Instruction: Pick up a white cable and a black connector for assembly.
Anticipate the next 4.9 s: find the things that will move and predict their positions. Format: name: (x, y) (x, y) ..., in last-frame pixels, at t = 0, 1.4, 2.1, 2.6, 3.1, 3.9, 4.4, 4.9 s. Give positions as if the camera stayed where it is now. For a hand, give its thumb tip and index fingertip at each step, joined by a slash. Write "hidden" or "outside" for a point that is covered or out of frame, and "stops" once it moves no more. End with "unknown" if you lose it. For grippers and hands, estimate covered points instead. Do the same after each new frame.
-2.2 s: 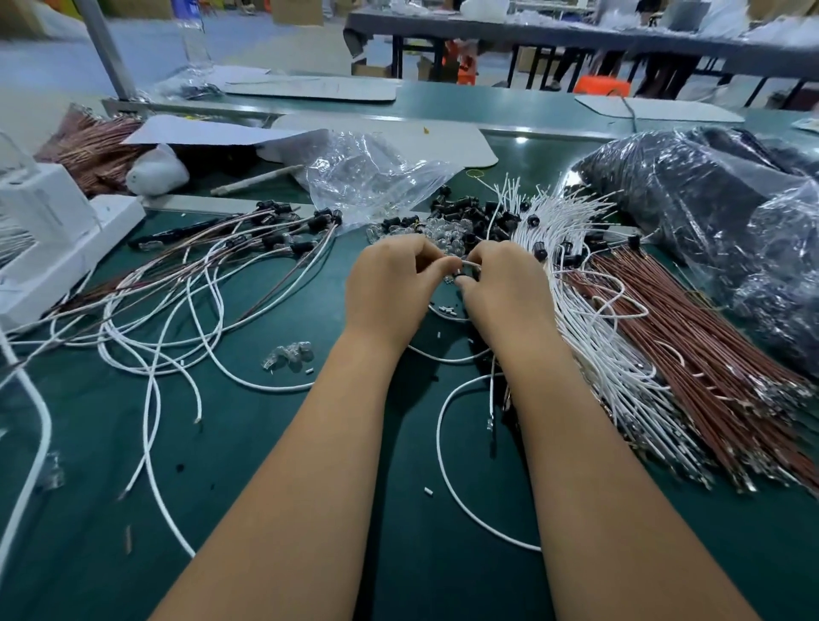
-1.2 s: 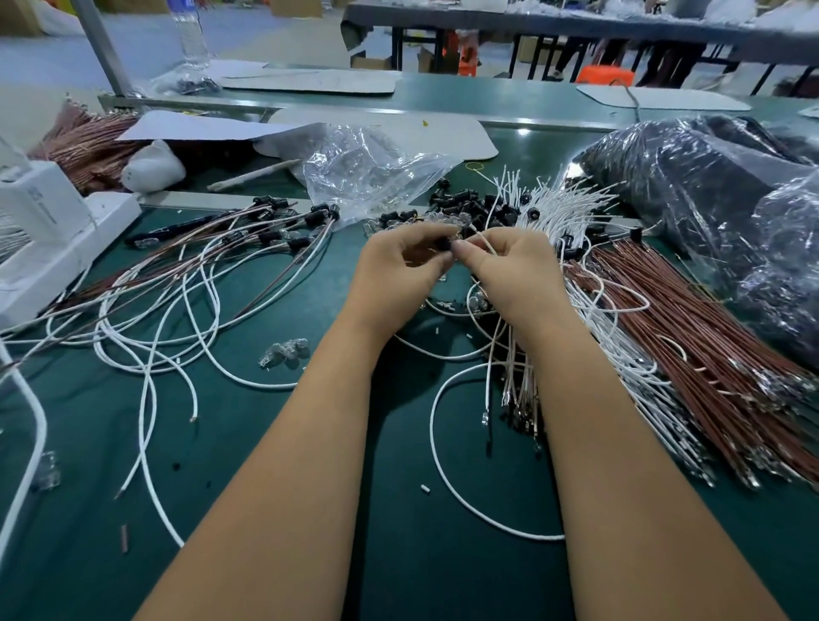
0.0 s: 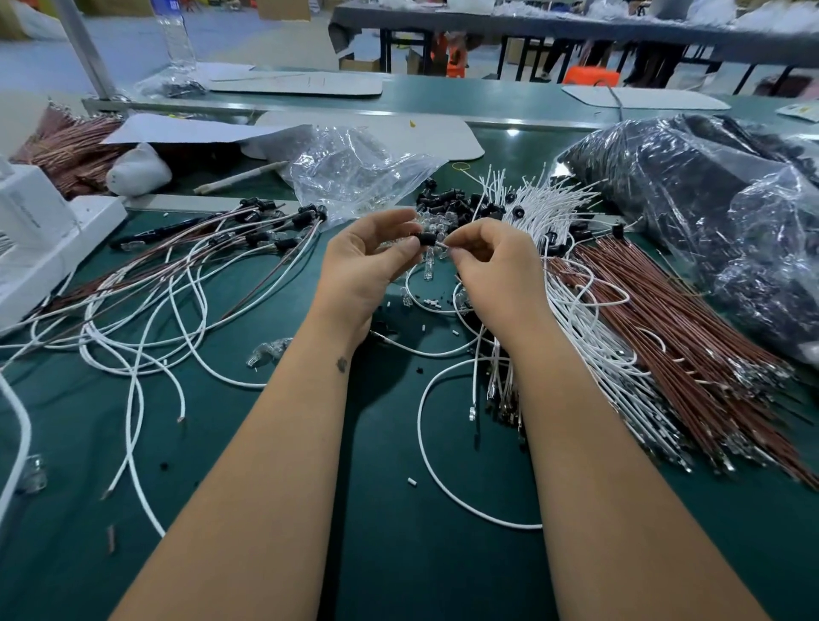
black connector: (426, 239) (429, 237) (441, 236) (439, 242) (419, 237) (412, 230) (432, 235) (429, 229)
white cable: (457, 301) (413, 240) (298, 260) (295, 279) (270, 256) (274, 239) (272, 244) (280, 241)
left hand: (414, 248)/(415, 219) (420, 237)/(427, 223) (417, 235)/(431, 221) (417, 243)/(428, 230) (407, 235)/(411, 231) (399, 225)/(405, 235) (420, 232)/(420, 232) (420, 234)/(422, 230)
right hand: (452, 247)/(442, 240) (441, 236)/(437, 226) (455, 237)/(451, 229) (447, 241)/(439, 238) (449, 238)/(450, 230) (447, 235)/(447, 232) (467, 220)/(463, 233) (456, 221)/(448, 227)

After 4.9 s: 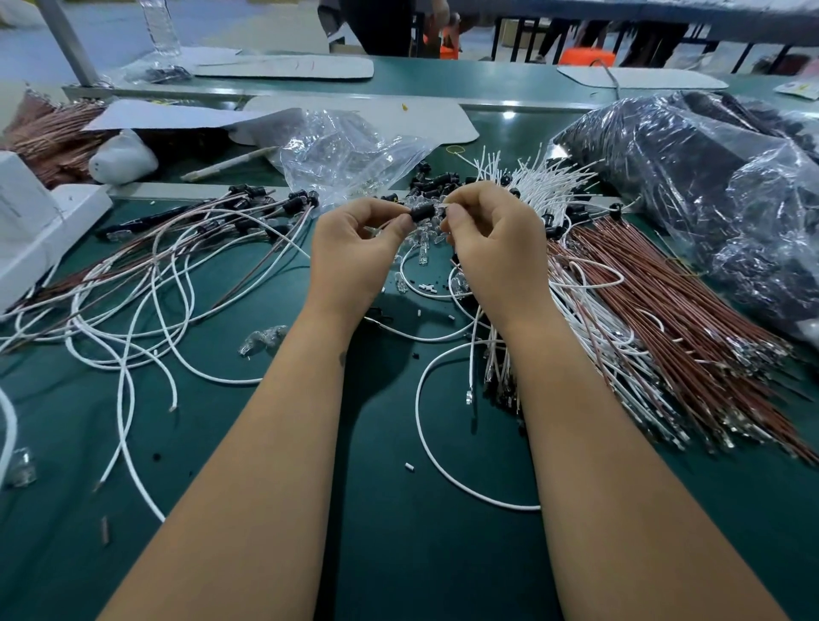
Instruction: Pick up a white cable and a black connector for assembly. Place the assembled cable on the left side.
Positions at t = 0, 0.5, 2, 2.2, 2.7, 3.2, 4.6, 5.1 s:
black connector: (422, 213) (430, 219) (436, 216) (444, 215) (451, 228) (462, 234) (423, 231) (421, 227)
white cable: (269, 227) (280, 242) (286, 249) (289, 253) (285, 257) (289, 258) (271, 254) (270, 253)
brown cable: hidden hidden hidden hidden hidden (588, 270) (571, 283) (572, 281)
left hand: (414, 218)/(415, 213) (411, 228)/(418, 223) (421, 224)/(432, 212) (420, 225)/(435, 209) (442, 229)/(441, 226) (447, 231)/(450, 233) (406, 226)/(410, 231) (403, 223)/(410, 231)
right hand: (450, 204)/(442, 210) (453, 208)/(449, 217) (447, 213)/(442, 205) (456, 211)/(451, 204) (556, 176)/(541, 177) (612, 255)/(601, 254) (464, 222)/(447, 219) (470, 215)/(452, 212)

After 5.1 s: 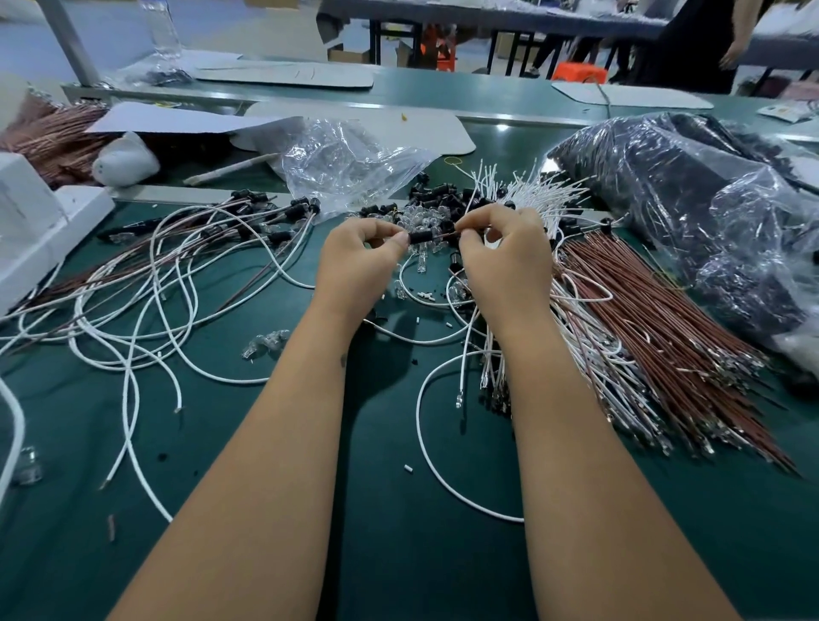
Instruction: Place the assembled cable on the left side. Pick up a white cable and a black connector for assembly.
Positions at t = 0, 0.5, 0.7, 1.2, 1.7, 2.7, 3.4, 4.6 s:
black connector: (420, 237) (424, 237) (422, 234) (430, 235) (442, 235) (416, 234) (439, 233) (401, 213)
white cable: (273, 259) (274, 255) (274, 255) (276, 257) (277, 248) (262, 277) (271, 276) (255, 289)
brown cable: (563, 292) (558, 292) (557, 292) (546, 289) (394, 231) (284, 282) (294, 292) (280, 296)
left hand: (403, 233)/(409, 241) (409, 234)/(413, 240) (407, 231)/(412, 232) (409, 241)/(418, 229) (371, 237)/(384, 207) (397, 235)/(398, 229) (427, 244)/(426, 250) (386, 232)/(401, 221)
right hand: (467, 227)/(450, 224) (472, 232)/(441, 228) (475, 234)/(443, 217) (444, 241)/(431, 214) (445, 229)/(446, 235) (451, 233)/(443, 231) (459, 220)/(457, 227) (437, 244)/(414, 233)

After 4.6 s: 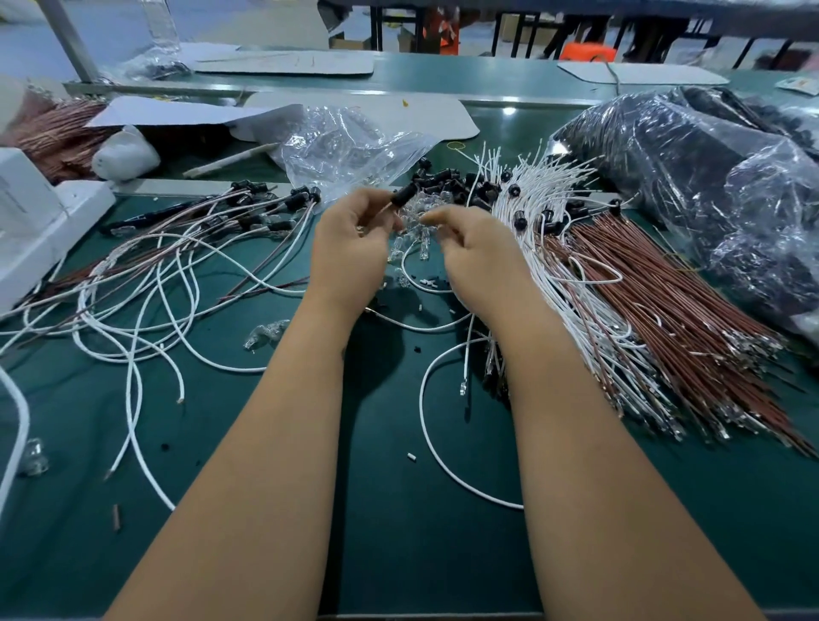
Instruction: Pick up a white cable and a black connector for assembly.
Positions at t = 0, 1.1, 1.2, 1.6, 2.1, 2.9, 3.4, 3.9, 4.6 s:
black connector: (403, 196) (429, 218) (433, 223) (434, 227) (433, 229) (432, 239) (434, 239) (435, 221) (437, 207)
white cable: (256, 278) (281, 246) (281, 248) (280, 250) (281, 254) (276, 263) (281, 263) (286, 260) (257, 249)
brown cable: (282, 284) (297, 254) (296, 256) (296, 255) (296, 257) (291, 264) (297, 263) (302, 263) (272, 259)
left hand: (388, 217)/(403, 205) (420, 231)/(426, 240) (422, 235)/(431, 243) (424, 238)/(430, 247) (420, 236)/(422, 241) (417, 240)/(420, 241) (416, 245)/(422, 246) (421, 231)/(427, 242) (404, 223)/(414, 216)
right hand: (440, 227)/(417, 217) (460, 194)/(474, 193) (458, 201)/(470, 196) (460, 205)/(458, 209) (456, 211)/(457, 215) (446, 226)/(447, 230) (443, 228)/(446, 235) (467, 211)/(441, 211) (453, 203)/(451, 200)

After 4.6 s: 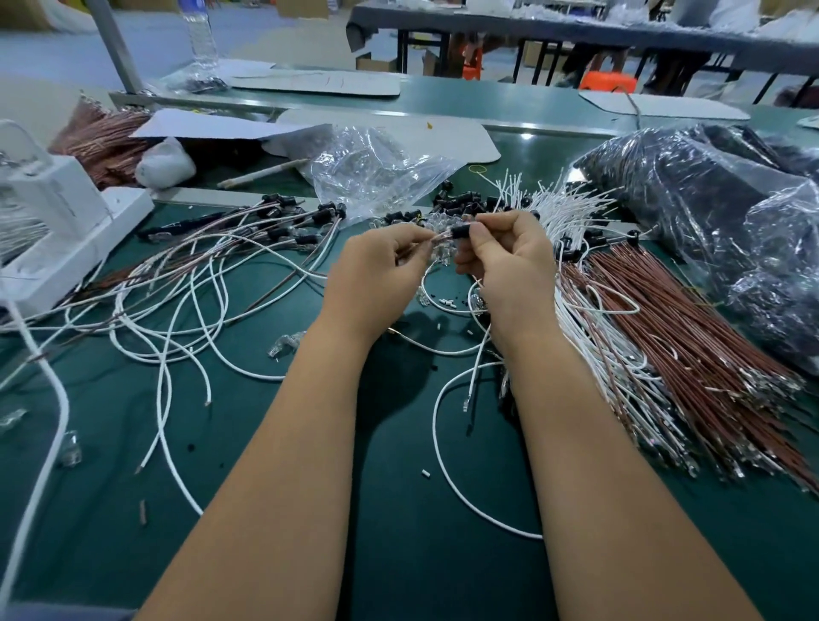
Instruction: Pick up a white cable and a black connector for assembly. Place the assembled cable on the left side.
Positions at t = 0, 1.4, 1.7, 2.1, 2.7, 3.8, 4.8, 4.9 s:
white cable: (288, 262) (118, 272) stops
white cable: hidden (525, 269) (468, 231) (485, 215) (449, 244) (466, 236) (444, 270) (435, 265)
left hand: (428, 245)/(437, 238) (435, 259)/(460, 242) (436, 244)/(461, 188) (396, 228)/(402, 231) (436, 240)/(432, 243) (420, 248)/(436, 217) (415, 224)/(424, 216) (407, 226)/(416, 217)
right hand: (476, 228)/(475, 226) (568, 250)/(570, 248) (490, 245)/(480, 243) (588, 215)/(577, 211) (472, 240)/(466, 242) (434, 245)/(437, 240) (436, 265)/(459, 278) (427, 263)/(441, 274)

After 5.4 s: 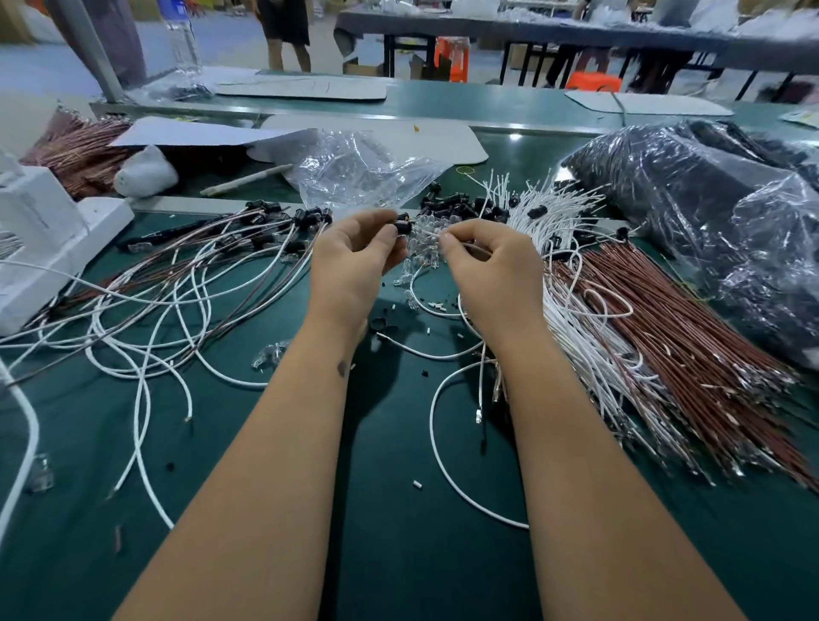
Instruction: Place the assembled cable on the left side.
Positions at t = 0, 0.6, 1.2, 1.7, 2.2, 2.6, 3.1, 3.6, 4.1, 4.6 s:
white cable: (471, 247) (461, 300) (450, 246) (448, 253) (389, 240) (310, 280) (317, 290) (313, 310) (298, 322) (296, 326)
black connector: (402, 227) (423, 233) (433, 242) (425, 245) (464, 241) (448, 235) (433, 243) (440, 250) (418, 237) (425, 233)
left hand: (391, 233)/(399, 219) (406, 236)/(420, 226) (416, 247)/(417, 220) (408, 246)/(417, 241) (278, 233)/(254, 197) (387, 235)/(410, 222) (402, 252)/(432, 231) (415, 248)/(429, 238) (401, 236)/(405, 233) (407, 232)/(415, 231)
right hand: (442, 234)/(435, 236) (452, 227)/(443, 241) (452, 243)/(440, 216) (435, 249)/(426, 234) (487, 244)/(479, 225) (467, 238)/(458, 226) (450, 249)/(434, 237) (451, 252)/(442, 246) (443, 251)/(443, 244) (462, 224)/(458, 230)

